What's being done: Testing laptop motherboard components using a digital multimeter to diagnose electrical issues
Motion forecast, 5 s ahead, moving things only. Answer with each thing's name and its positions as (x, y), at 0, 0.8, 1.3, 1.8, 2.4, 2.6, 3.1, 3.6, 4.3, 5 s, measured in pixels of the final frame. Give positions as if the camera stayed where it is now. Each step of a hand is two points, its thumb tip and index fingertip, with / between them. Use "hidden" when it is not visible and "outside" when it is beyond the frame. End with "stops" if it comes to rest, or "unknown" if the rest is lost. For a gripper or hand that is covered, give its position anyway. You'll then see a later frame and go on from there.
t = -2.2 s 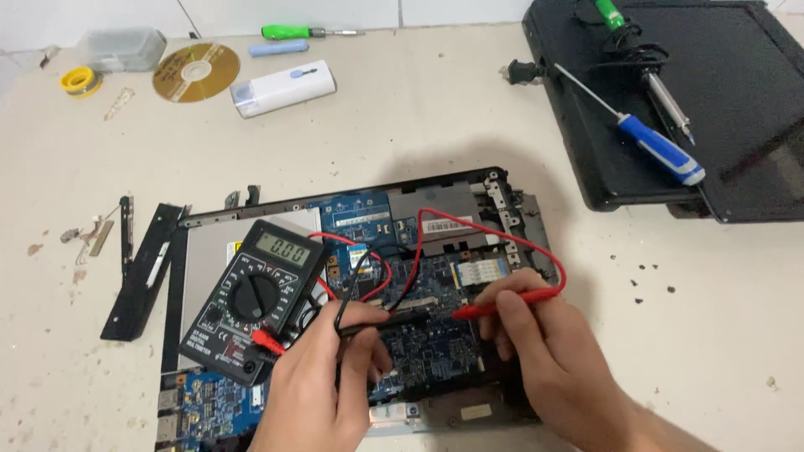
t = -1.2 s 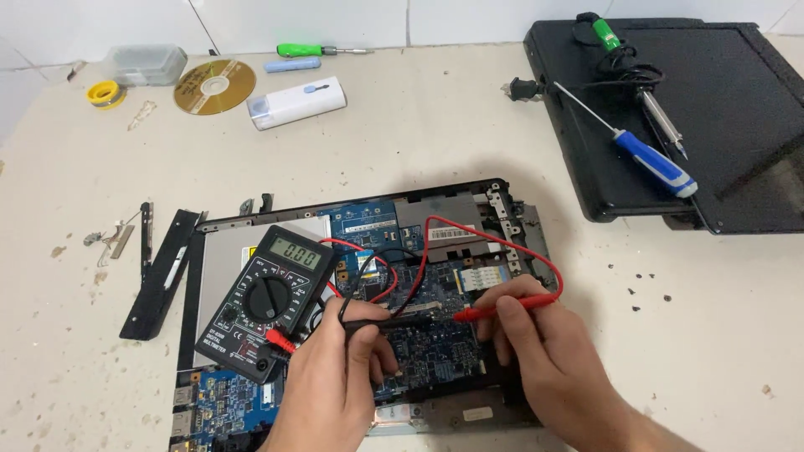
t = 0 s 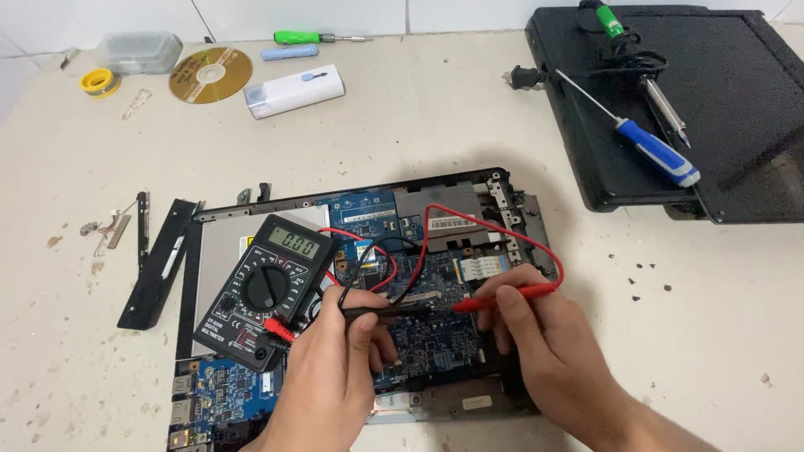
red multimeter probe: (504, 298) (504, 296) (504, 297) (505, 297) (503, 297) (509, 303) (487, 321) stops
black multimeter probe: (387, 313) (387, 312) (387, 312) (390, 312) (390, 311) (382, 318) (381, 340) (376, 335) stops
left hand: (368, 312)/(381, 312) (370, 312)/(381, 312) (370, 313)/(381, 312) (372, 313)/(382, 313) (374, 312)/(388, 310) (357, 312)/(381, 312) (371, 338)/(387, 329) (356, 327)/(376, 334) (350, 331)/(374, 326) (354, 334)/(373, 327)
right hand: (504, 286)/(478, 306) (505, 287)/(478, 303) (503, 286)/(481, 307) (505, 289)/(481, 304) (505, 284)/(481, 305) (509, 291)/(484, 309) (483, 317)/(468, 317) (485, 312)/(468, 321) (488, 308)/(474, 319) (487, 306)/(477, 320)

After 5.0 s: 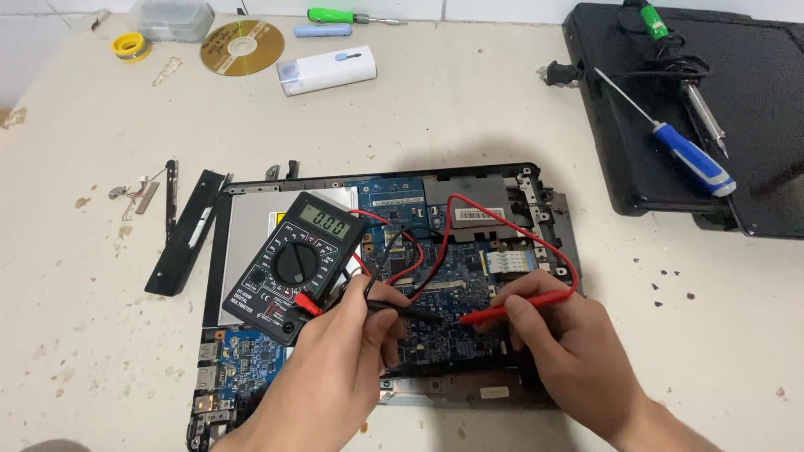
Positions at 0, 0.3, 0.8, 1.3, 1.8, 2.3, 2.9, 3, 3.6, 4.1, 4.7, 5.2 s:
left hand: (381, 315)/(399, 309) (371, 316)/(399, 308) (369, 322)/(400, 308) (365, 325)/(399, 307) (370, 321)/(399, 308) (380, 309)/(400, 311) (381, 311)/(403, 311) (379, 313)/(401, 313) (380, 310)/(400, 313) (379, 310)/(401, 310) (385, 316)/(401, 311) (390, 312)/(398, 310)

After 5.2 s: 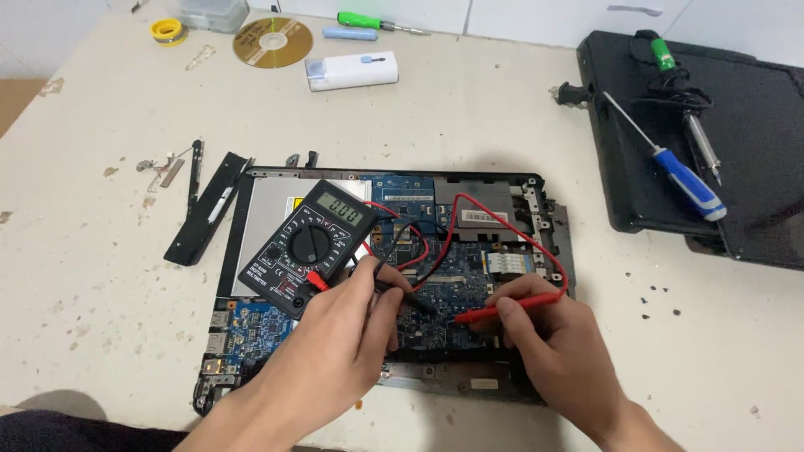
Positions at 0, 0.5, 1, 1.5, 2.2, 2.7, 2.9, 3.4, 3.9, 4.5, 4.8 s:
left hand: (395, 296)/(401, 295) (389, 289)/(398, 288) (393, 291)/(399, 292) (390, 292)/(401, 291) (386, 296)/(402, 289) (387, 295)/(401, 291) (386, 299)/(400, 289) (387, 298)/(399, 293) (377, 303)/(400, 290) (378, 294)/(400, 286) (381, 295)/(398, 291)

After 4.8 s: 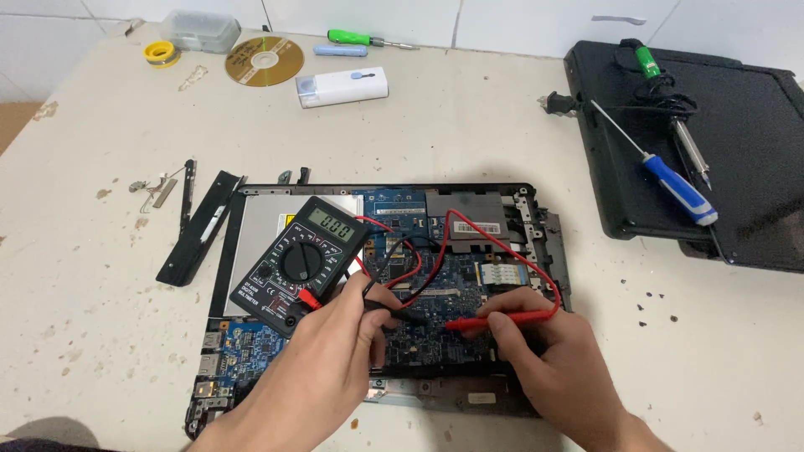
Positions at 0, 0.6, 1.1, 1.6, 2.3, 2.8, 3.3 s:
red multimeter probe: (499, 320) (498, 320) (471, 340) stops
black multimeter probe: (396, 313) (396, 313) (371, 307) stops
left hand: (373, 313)/(391, 308) (372, 316)/(392, 307) (351, 300)/(369, 302) stops
right hand: (495, 315)/(481, 319) (495, 316)/(483, 319) (467, 341)/(453, 338) (464, 340)/(449, 333) stops

